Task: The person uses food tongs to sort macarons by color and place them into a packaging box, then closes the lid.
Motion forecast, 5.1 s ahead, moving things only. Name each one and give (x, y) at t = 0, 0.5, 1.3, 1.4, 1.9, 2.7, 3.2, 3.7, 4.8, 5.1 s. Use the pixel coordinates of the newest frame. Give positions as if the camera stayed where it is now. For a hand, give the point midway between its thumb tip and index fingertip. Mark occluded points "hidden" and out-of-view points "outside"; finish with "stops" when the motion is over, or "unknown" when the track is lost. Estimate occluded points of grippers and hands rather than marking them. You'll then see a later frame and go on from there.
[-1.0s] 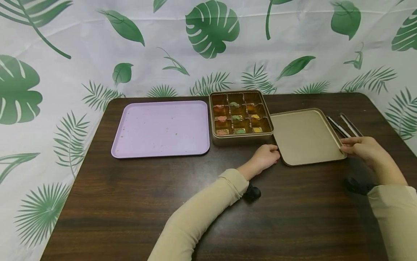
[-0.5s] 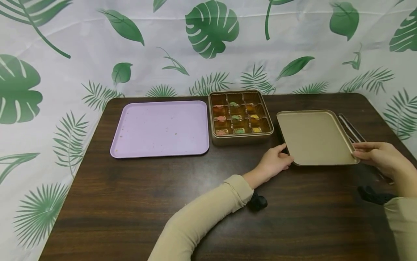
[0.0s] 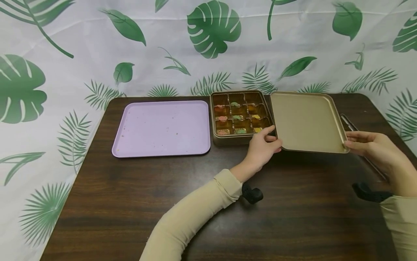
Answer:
gold square box lid: (308, 122) (289, 107) (285, 106) (285, 104) (285, 92) (247, 91) (244, 102) (242, 109) stops
left hand: (280, 133) (256, 120) (239, 114) (239, 112) (227, 103) (217, 95) (223, 108) (224, 115) (223, 108) (223, 106)

